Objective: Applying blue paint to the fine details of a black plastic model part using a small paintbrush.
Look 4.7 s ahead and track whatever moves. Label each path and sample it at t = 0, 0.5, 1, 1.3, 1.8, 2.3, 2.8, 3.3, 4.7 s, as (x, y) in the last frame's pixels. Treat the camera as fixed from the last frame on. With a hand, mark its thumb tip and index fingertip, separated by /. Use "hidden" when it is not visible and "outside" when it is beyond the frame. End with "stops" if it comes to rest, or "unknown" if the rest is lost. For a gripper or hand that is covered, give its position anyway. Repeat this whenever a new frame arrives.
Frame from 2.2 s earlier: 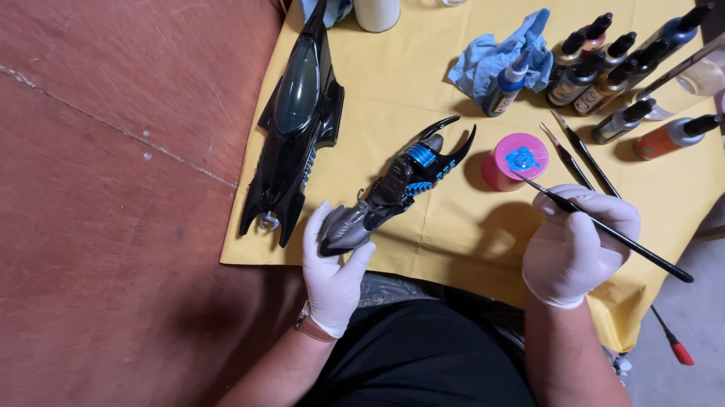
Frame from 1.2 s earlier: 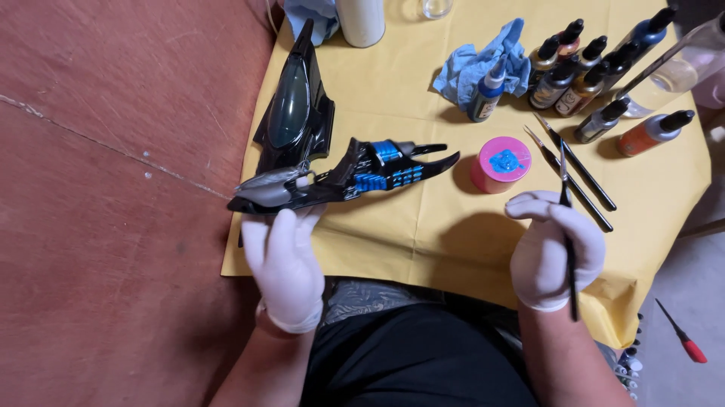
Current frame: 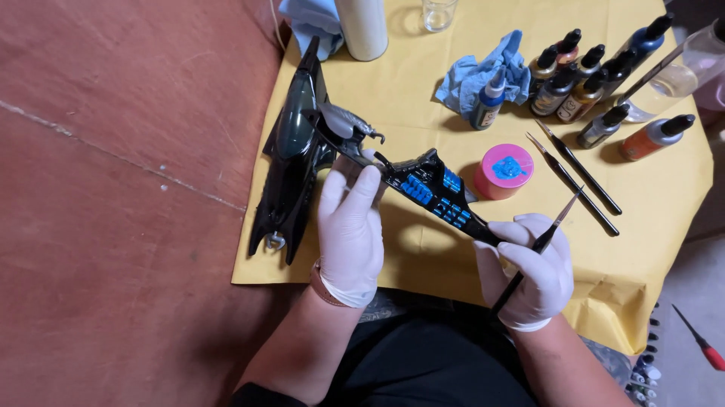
black model part with blue details and silver top: (399, 177) (408, 165) (417, 160) (416, 160) (404, 174) (410, 186) stops
long black fine-tipped paintbrush: (537, 249) (534, 249) (532, 245) (529, 245) (544, 270) (543, 282) (531, 273) stops
left hand: (376, 168)/(356, 146) (389, 163)/(371, 131) (406, 154)/(383, 116) (406, 150)/(385, 119) (389, 166)/(375, 142) (400, 185)/(384, 162) stops
right hand: (477, 236)/(500, 249) (478, 239)/(501, 246) (473, 243)/(499, 235) (472, 242)/(498, 236) (557, 300)/(527, 255) (509, 266)/(515, 255) (499, 250)/(506, 239) (494, 243)/(496, 241) (492, 242)/(493, 239)

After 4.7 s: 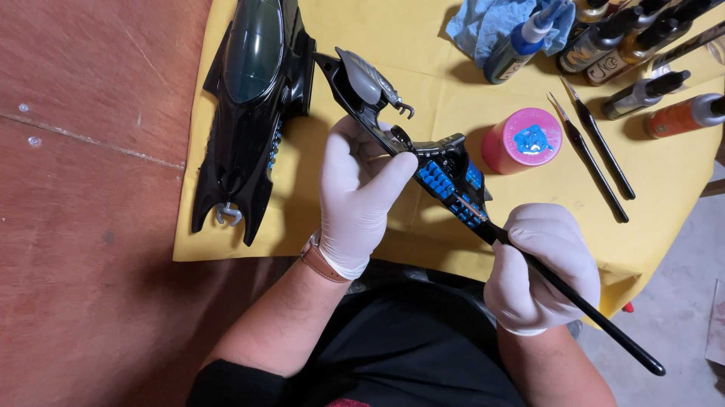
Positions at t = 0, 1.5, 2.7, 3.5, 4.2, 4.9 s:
black model part with blue details and silver top: (421, 159) (425, 159) (422, 160) (419, 156) (422, 153) (418, 113)
long black fine-tipped paintbrush: (560, 284) (567, 285) (559, 284) (611, 283) (614, 278) (583, 240)
left hand: (408, 157)/(378, 115) (411, 158)/(379, 118) (411, 158)/(378, 119) (406, 151)/(381, 121) (412, 141)/(391, 111) (442, 114)/(417, 95)
right hand: (512, 239)/(517, 237) (521, 249)/(531, 241) (512, 240)/(514, 236) (558, 251)/(584, 251) (556, 245)/(581, 247) (534, 219)/(545, 214)

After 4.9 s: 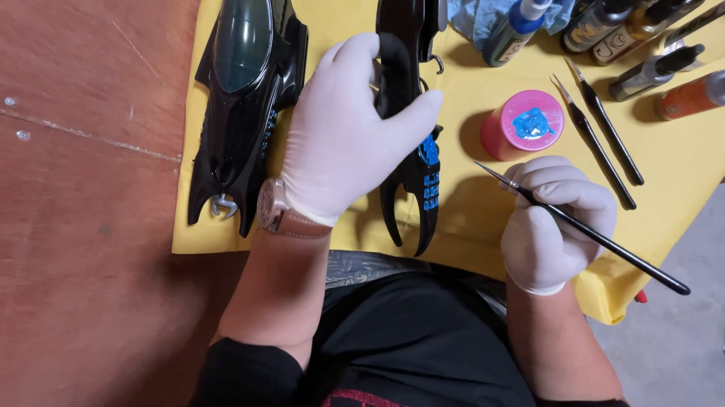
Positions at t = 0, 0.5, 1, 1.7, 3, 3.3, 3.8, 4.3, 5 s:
black model part with blue details and silver top: (406, 96) (402, 87) (405, 87) (403, 97) (402, 125) (383, 119) (379, 123) stops
long black fine-tipped paintbrush: (582, 227) (574, 224) (570, 223) (551, 221) (531, 265) (515, 295) (486, 297) (480, 294) (475, 292)
left hand: (429, 96)/(405, 77) (419, 83)/(397, 85) (425, 90)/(403, 90) (427, 92)/(402, 100) (398, 91)/(392, 68) (369, 102)/(352, 64) (368, 109)/(341, 75) (369, 114)/(336, 79) (368, 113)/(336, 78)
right hand: (531, 206)/(543, 200) (520, 204)/(533, 198) (519, 208)/(531, 200) (497, 208)/(507, 200) (473, 237)/(484, 234) (473, 260)/(485, 258) (452, 248)/(458, 248) (448, 241)/(454, 240) (442, 237)/(446, 233)

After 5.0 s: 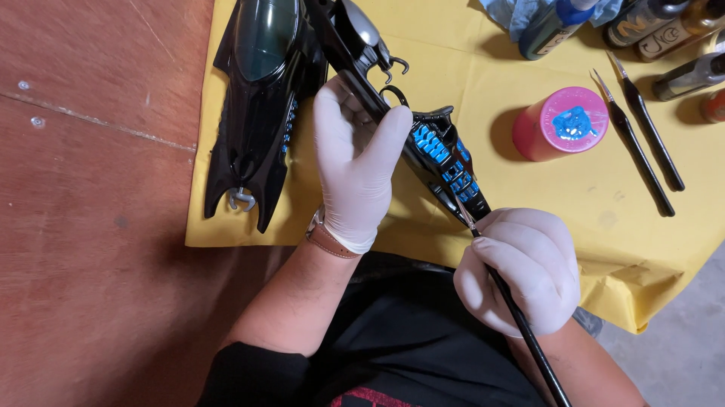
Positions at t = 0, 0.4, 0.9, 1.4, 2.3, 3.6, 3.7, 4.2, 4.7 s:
long black fine-tipped paintbrush: (512, 305) (511, 306) (513, 306) (514, 307) (515, 308) (711, 216) (710, 215) (719, 223) (606, 318)
left hand: (402, 111)/(368, 71) (402, 111)/(368, 71) (402, 112)/(368, 72) (403, 111)/(369, 71) (403, 113)/(369, 71) (384, 120)/(359, 68) (383, 121)/(358, 69) (389, 117)/(364, 73) (393, 107)/(366, 66)
right hand: (476, 244)/(482, 241) (475, 241)/(481, 240) (478, 242)/(483, 242) (477, 247)/(483, 244) (479, 247)/(485, 247) (655, 176)/(661, 173) (652, 175)/(661, 172) (656, 175)/(664, 176) (539, 257)/(549, 256)

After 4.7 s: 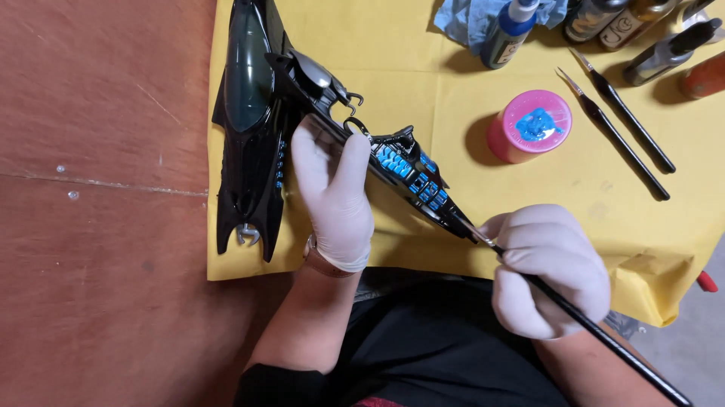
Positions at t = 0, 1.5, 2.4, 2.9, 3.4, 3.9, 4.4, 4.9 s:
black model part with blue details and silver top: (375, 147) (380, 146) (382, 118) (391, 121) (395, 124) stops
long black fine-tipped paintbrush: (573, 312) (549, 306) (574, 241) (560, 234) (542, 237) (532, 238) stops
left hand: (357, 138)/(330, 106) (364, 133)/(343, 107) (397, 103)/(384, 101) (411, 107)/(383, 112) (416, 111)/(383, 106) stops
right hand: (507, 259)/(514, 258) (486, 259)/(492, 254) (521, 226)/(537, 216) (508, 225)/(515, 215) (488, 227)/(500, 222) (482, 229)/(492, 225) (481, 230)/(488, 221) (479, 229)/(486, 223)

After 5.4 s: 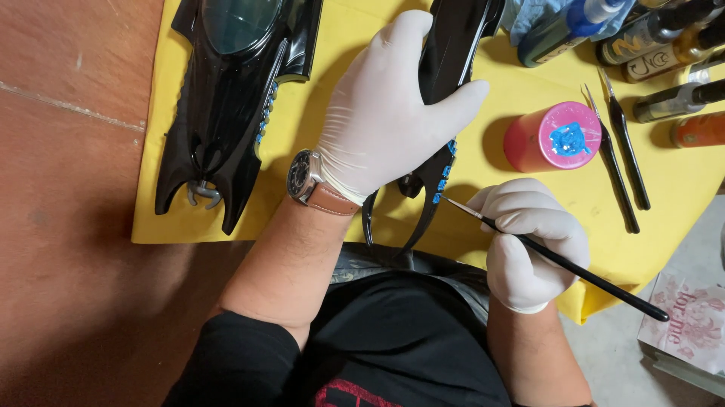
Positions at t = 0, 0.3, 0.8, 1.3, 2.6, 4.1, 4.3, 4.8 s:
black model part with blue details and silver top: (438, 99) (438, 100) (438, 101) (438, 101) (438, 102) (442, 98) (446, 92) (452, 81)
long black fine-tipped paintbrush: (555, 257) (555, 257) (556, 259) (557, 259) (559, 260) (584, 253) (596, 252) (621, 255)
left hand: (477, 90)/(432, 62) (477, 90)/(429, 65) (476, 89)/(430, 63) (476, 90)/(432, 63) (476, 90)/(432, 65) (483, 86)/(445, 54) (487, 77)/(448, 71) (489, 78)/(468, 46)
right hand: (501, 235)/(506, 230) (501, 236)/(506, 229) (499, 236)/(504, 229) (499, 236)/(502, 231) (499, 237)/(504, 235) (535, 235)/(551, 233) (550, 237)/(566, 232) (570, 245)/(578, 232)

